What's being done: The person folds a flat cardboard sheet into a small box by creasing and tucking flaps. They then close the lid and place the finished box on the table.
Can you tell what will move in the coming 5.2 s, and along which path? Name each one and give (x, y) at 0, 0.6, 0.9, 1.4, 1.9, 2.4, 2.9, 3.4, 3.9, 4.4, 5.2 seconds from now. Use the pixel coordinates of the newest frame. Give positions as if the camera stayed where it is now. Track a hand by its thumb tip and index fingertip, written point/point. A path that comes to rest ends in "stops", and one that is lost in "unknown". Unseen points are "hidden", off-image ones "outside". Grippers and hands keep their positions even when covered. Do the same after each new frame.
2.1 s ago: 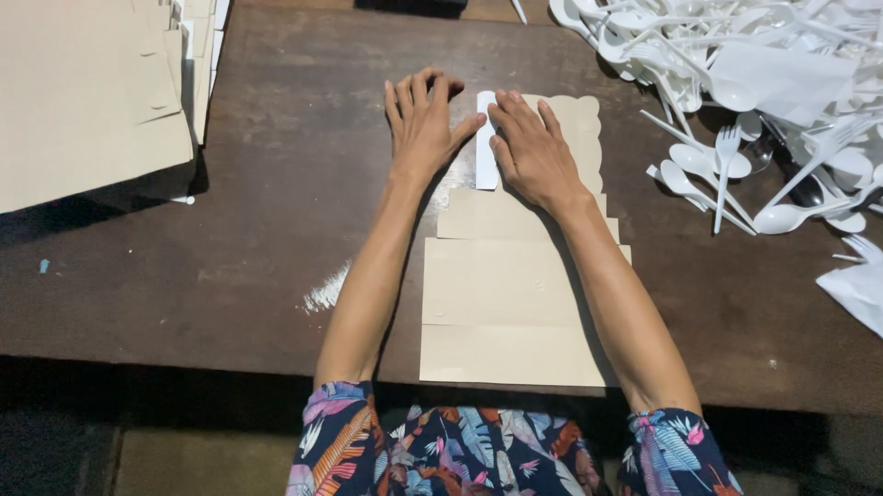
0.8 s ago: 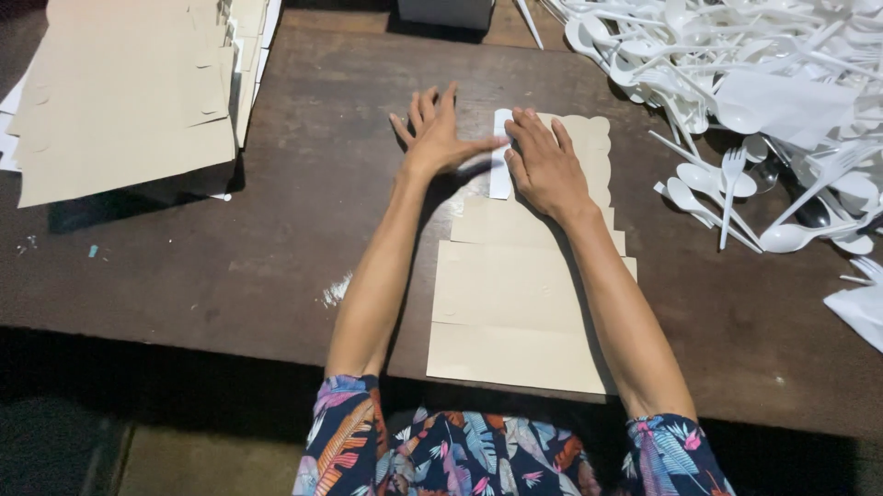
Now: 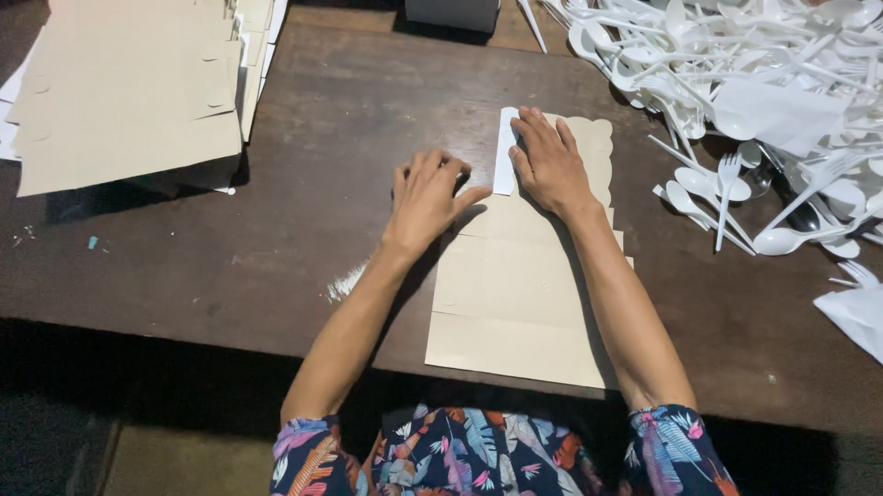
beige cardboard box blank: (537, 238) (537, 233) (535, 233) (535, 234) (541, 235) (549, 221) (554, 225) (552, 227) (550, 227) (552, 231) (549, 215)
left hand: (489, 194)/(467, 174) (465, 198)/(444, 217) (466, 195)/(439, 210) (459, 181)/(455, 218) (496, 241)/(510, 214) (510, 240)/(513, 209) (494, 194)/(488, 173) (500, 275)/(498, 210) (469, 331)/(439, 299) (502, 335)/(500, 302) (494, 277)/(490, 242)
right hand: (510, 147)/(514, 121) (517, 146)/(517, 120) (516, 146)/(516, 120) (514, 149)/(514, 124) (514, 148)/(515, 122) (515, 215)/(512, 197) (518, 239)/(509, 203) (514, 241)/(508, 205) (512, 239)/(506, 204) (511, 242)/(506, 206) (503, 312)/(497, 223)

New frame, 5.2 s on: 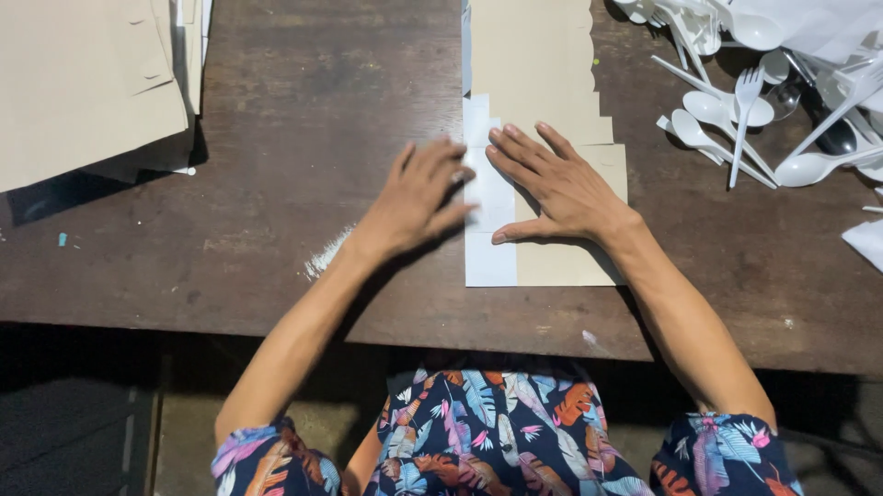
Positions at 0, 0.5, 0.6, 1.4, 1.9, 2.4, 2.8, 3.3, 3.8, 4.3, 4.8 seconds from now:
beige cardboard box blank: (535, 135) (536, 141) (536, 141) (535, 135) (533, 139) (536, 135) (540, 144) (535, 137) (532, 165) (525, 182) (532, 188)
left hand: (478, 211)/(472, 173) (480, 231)/(469, 147) (478, 266)/(469, 181) (481, 215)/(427, 129) (471, 117)/(411, 44) (478, 286)/(431, 164) (560, 325)/(548, 204) (631, 286)/(570, 181) (601, 293)/(550, 212) (597, 119)/(560, 101) (598, 116)/(555, 86)
right hand: (490, 248)/(479, 151) (498, 246)/(486, 149) (497, 245)/(485, 147) (490, 246)/(485, 148) (490, 246)/(484, 150) (489, 244)/(483, 145) (560, 133)/(585, 85) (602, 122)/(619, 121) (601, 119)/(611, 148) (591, 45)/(606, 51) (578, 24)/(602, 26)

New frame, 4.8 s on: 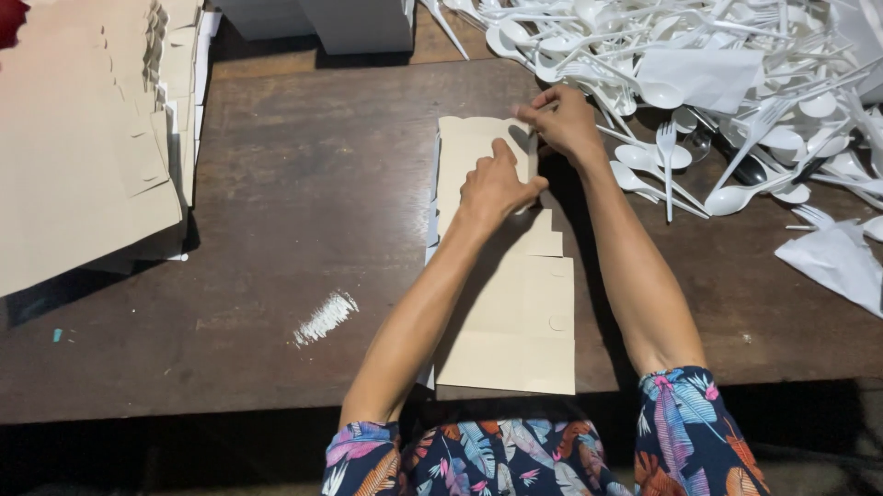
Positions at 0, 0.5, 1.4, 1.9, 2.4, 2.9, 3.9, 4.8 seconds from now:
beige cardboard box blank: (497, 248) (499, 247) (493, 239) (501, 231) (505, 232) (505, 228) (503, 235) (489, 239)
left hand: (543, 182)/(503, 160) (526, 168)/(518, 141) (520, 182)/(520, 129) (524, 178)/(517, 121) (523, 181)/(514, 122) (528, 179)/(517, 123) (524, 184)/(511, 120) (564, 229)/(601, 220)
right hand: (513, 110)/(535, 109) (526, 133)/(512, 123) (529, 120)/(531, 91) (529, 175)/(542, 116) (519, 107)/(536, 65) (523, 180)/(546, 109) (567, 196)/(584, 167) (585, 287)/(584, 274)

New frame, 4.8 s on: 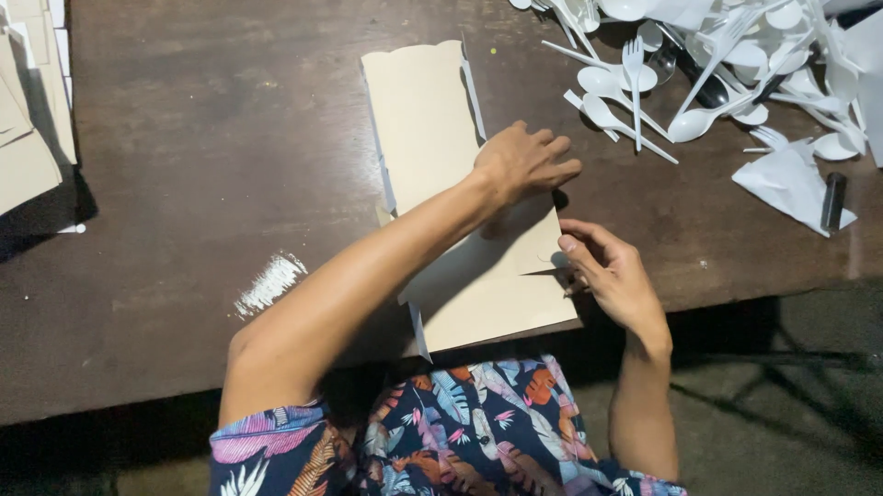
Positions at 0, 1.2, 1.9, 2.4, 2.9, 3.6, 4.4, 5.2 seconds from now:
beige cardboard box blank: (454, 194) (422, 188) (428, 184) (422, 172) (421, 165) stops
left hand: (533, 178)/(571, 167) (474, 282)/(460, 201) (466, 258)/(462, 194) (458, 299)/(450, 198) (459, 286)/(453, 191) (466, 286)/(447, 195) (458, 284)/(447, 187) (458, 284)/(448, 185)
right hand: (561, 243)/(558, 228) (492, 300)/(479, 292) (471, 299)/(464, 245) (469, 287)/(466, 233) (475, 132)/(502, 111) (492, 297)/(508, 234) (475, 216)/(501, 140) (459, 119)/(499, 54)

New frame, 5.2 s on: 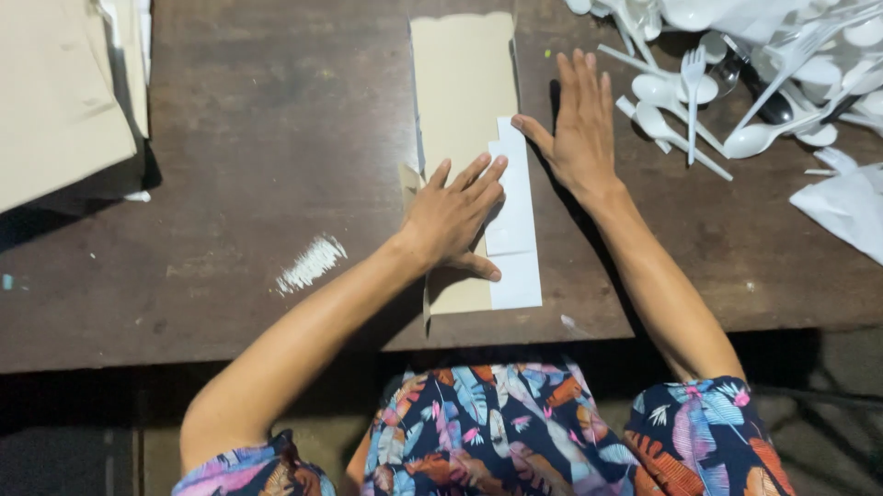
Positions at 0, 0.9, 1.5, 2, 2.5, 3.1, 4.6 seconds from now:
beige cardboard box blank: (472, 160) (471, 171) (473, 166) (473, 167) (489, 157) (506, 142) (509, 145)
left hand: (498, 284)/(496, 185) (496, 261)/(514, 149) (445, 351)/(422, 295) (440, 301)/(449, 283) (423, 188)/(438, 176) (545, 252)/(501, 220) (541, 234)/(537, 237)
right hand: (514, 119)/(562, 56) (499, 253)/(542, 164) (553, 224)/(566, 179) (561, 227)/(568, 196) (560, 232)/(582, 183) (536, 240)/(525, 214) (551, 231)/(572, 199)

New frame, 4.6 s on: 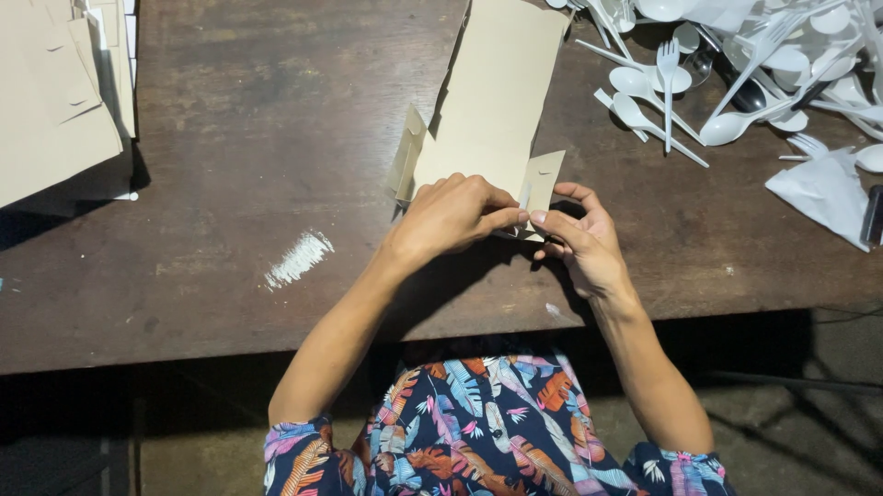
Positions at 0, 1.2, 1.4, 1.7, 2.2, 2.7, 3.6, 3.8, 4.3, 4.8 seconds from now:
beige cardboard box blank: (490, 132) (498, 131) (501, 132) (500, 131) (500, 132) (498, 127) (505, 142) (504, 142) (502, 141) (494, 140)
left hand: (522, 215)/(519, 219) (527, 216)/(525, 227) (528, 218)/(529, 220) (529, 219)/(529, 218) (531, 220)/(533, 198) (413, 194)/(408, 196) (458, 234)/(461, 242) (461, 234)/(463, 242) (450, 219)/(461, 255) (458, 229)/(466, 236)
right hand: (535, 215)/(554, 186) (535, 210)/(562, 193) (539, 211)/(564, 197) (552, 216)/(555, 213) (538, 219)/(542, 208) (514, 231)/(514, 217) (476, 225)/(465, 214) (474, 230)/(461, 216) (475, 232)/(460, 218) (470, 235)/(450, 196)

